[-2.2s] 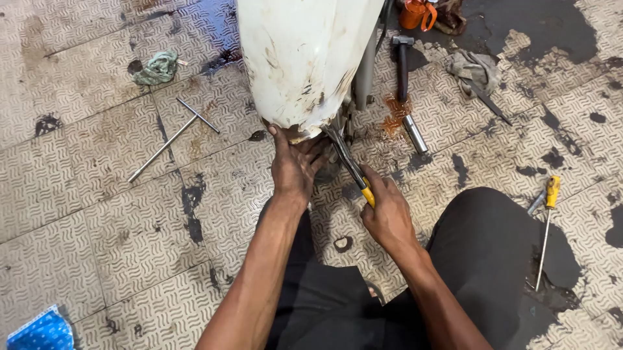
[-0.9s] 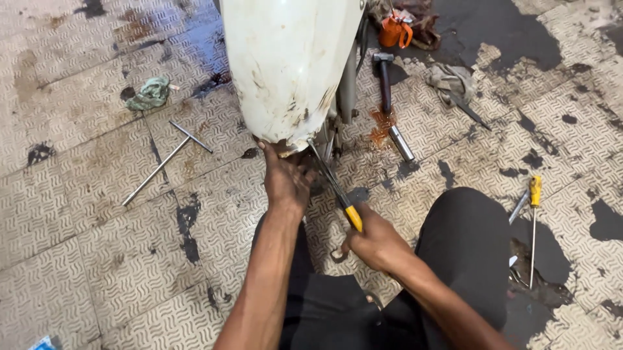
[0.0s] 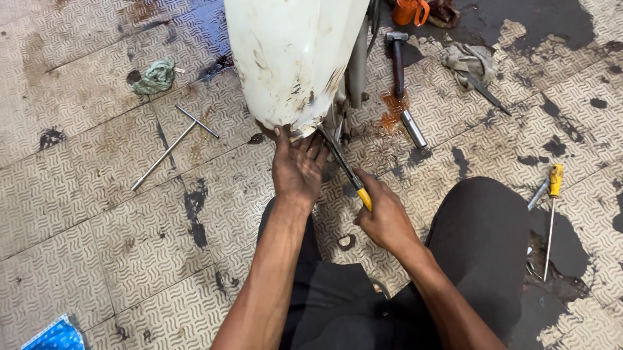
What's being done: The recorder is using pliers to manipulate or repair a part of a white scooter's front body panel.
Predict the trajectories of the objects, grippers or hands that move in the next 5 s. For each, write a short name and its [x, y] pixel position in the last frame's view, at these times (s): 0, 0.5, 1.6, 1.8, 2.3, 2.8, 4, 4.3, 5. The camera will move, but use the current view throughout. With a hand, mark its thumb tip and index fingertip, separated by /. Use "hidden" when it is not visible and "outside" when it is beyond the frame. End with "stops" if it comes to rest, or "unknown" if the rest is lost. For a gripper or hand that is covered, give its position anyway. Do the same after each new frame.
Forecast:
yellow-handled pliers: [350, 175] [351, 173] [344, 185] [342, 187] [338, 192] [330, 191] [326, 193] [326, 190] [321, 190]
left hand: [277, 130]/[295, 130] [277, 129]/[296, 128] [290, 136]/[305, 132] [291, 135]/[306, 128] [281, 138]/[300, 129] [289, 137]/[298, 135] [281, 132]/[289, 125] stops
right hand: [362, 217]/[357, 168] [371, 218]/[366, 175] [348, 228]/[351, 181] [345, 222]/[351, 180] [338, 231]/[344, 182] [331, 228]/[337, 181] [327, 232]/[333, 181] [326, 227]/[333, 178] [320, 227]/[330, 179]

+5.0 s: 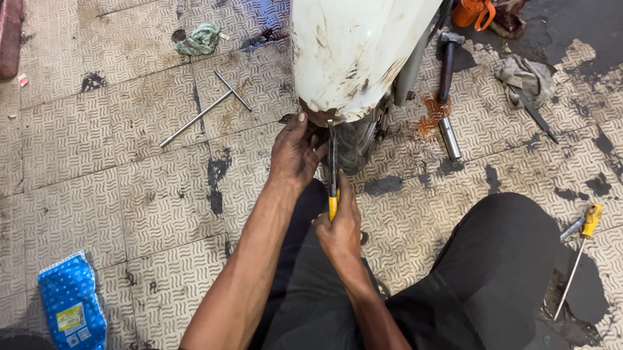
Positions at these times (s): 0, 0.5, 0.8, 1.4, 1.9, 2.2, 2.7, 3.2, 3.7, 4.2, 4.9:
yellow-handled pliers: [333, 180] [338, 183] [336, 186] [351, 215] [385, 194] [382, 196] [370, 195] [393, 201] [417, 207] [389, 203] [394, 201]
white scooter front fender and wheel: [350, 49] [350, 49] [351, 22] [340, 39] [344, 31] [347, 31] [355, 28] [359, 26] [361, 23] [363, 23] [364, 30]
left hand: [303, 116]/[311, 113] [290, 107]/[304, 105] [313, 107]/[325, 106] [350, 128]/[341, 106] [350, 126]/[340, 107] [349, 129]/[342, 112] [354, 131]/[344, 107] [353, 129]/[343, 110] [353, 130]/[344, 108] [356, 134]/[348, 110] [362, 129]/[350, 111]
right hand: [325, 215]/[345, 171] [333, 217]/[349, 173] [330, 234]/[346, 187] [329, 250]/[355, 208] [371, 234]/[397, 195] [368, 231]/[393, 193] [352, 227]/[386, 187] [382, 240]/[388, 213] [417, 241]/[416, 210] [385, 241]/[388, 212] [381, 239]/[392, 204]

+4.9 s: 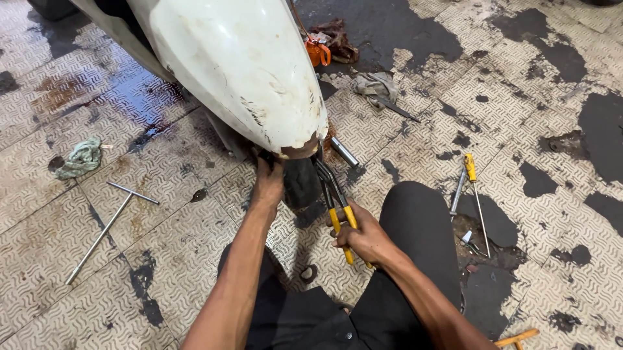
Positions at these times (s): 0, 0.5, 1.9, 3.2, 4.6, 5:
yellow-handled pliers: [337, 201] [339, 202] [337, 204] [350, 183] [355, 164] [351, 177]
white scooter front fender and wheel: [249, 70] [248, 73] [247, 66] [236, 69] [230, 71] [230, 71]
left hand: [283, 152]/[267, 144] [280, 151]/[265, 139] [303, 170]/[300, 165] [329, 171]/[323, 165] [338, 167]/[335, 159] [336, 169]/[326, 157]
right hand: [342, 238]/[337, 206] [348, 235]/[337, 211] [337, 246]/[333, 210] [371, 215]/[353, 184] [393, 185]/[382, 179] [373, 199]/[361, 190]

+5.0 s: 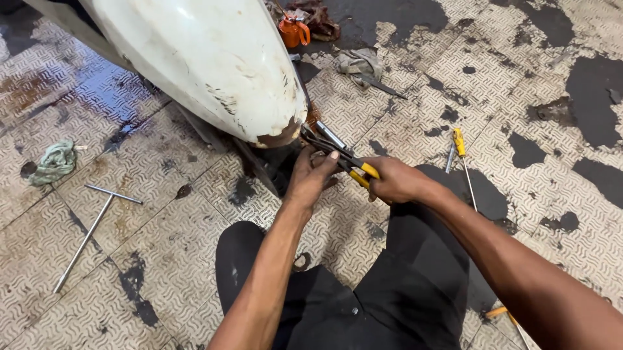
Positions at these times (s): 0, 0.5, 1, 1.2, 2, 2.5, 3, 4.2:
yellow-handled pliers: [350, 163] [352, 158] [342, 159] [342, 158] [358, 141] [360, 145] [354, 186] [319, 185]
left hand: [334, 156]/[323, 143] [335, 152]/[320, 143] [337, 147]/[318, 141] [339, 148]/[317, 137] [331, 133]/[320, 132] [305, 132]/[296, 121] [337, 151]/[340, 148] [320, 166]/[311, 150]
right hand: [374, 185]/[361, 176] [375, 180]/[356, 161] [361, 187]/[346, 171] [360, 182]/[346, 170] [391, 168]/[378, 157] [394, 167]/[378, 161] [376, 216]/[353, 198] [321, 221]/[310, 188]

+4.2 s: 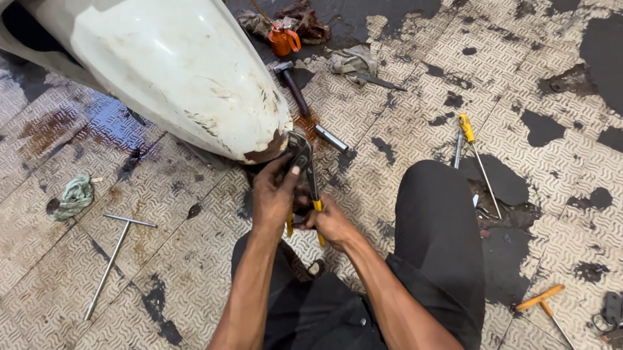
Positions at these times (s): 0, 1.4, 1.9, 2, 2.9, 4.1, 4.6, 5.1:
yellow-handled pliers: [305, 188] [297, 181] [297, 179] [297, 178] [335, 194] [313, 148] [322, 146] [316, 153]
left hand: [299, 169]/[291, 154] [284, 179]/[275, 168] [289, 178]/[282, 167] [288, 178]/[279, 166] [325, 180]/[330, 165] [282, 141]/[300, 140] [282, 140]/[294, 134] [274, 138]/[287, 141]
right hand: [313, 224]/[300, 192] [295, 208]/[290, 203] [291, 193]/[285, 185] [291, 193]/[287, 188] [345, 194]/[328, 216] [365, 161]/[364, 142] [381, 164]/[348, 139] [359, 162]/[323, 155]

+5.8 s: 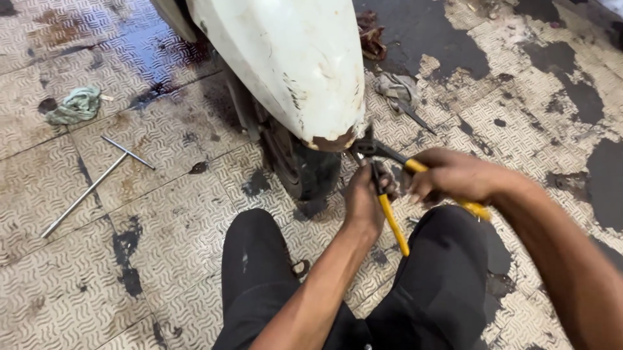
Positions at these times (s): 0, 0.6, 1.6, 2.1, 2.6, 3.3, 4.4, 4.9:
yellow-handled pliers: [392, 173] [393, 176] [387, 183] [382, 184] [379, 189] [383, 180] [389, 158] [383, 164]
left hand: [361, 161]/[377, 170] [367, 168]/[381, 179] [356, 150]/[374, 157] [390, 161]/[364, 145] [388, 168]/[371, 148] [385, 160]/[371, 149] [386, 132]/[372, 128] [383, 144]/[371, 129]
right hand: [416, 198]/[406, 186] [427, 192]/[420, 186] [403, 237]/[394, 226] [394, 232]/[386, 224] [391, 237]/[381, 227] [399, 226]/[384, 212] [412, 194]/[399, 184] [400, 196]/[394, 189]

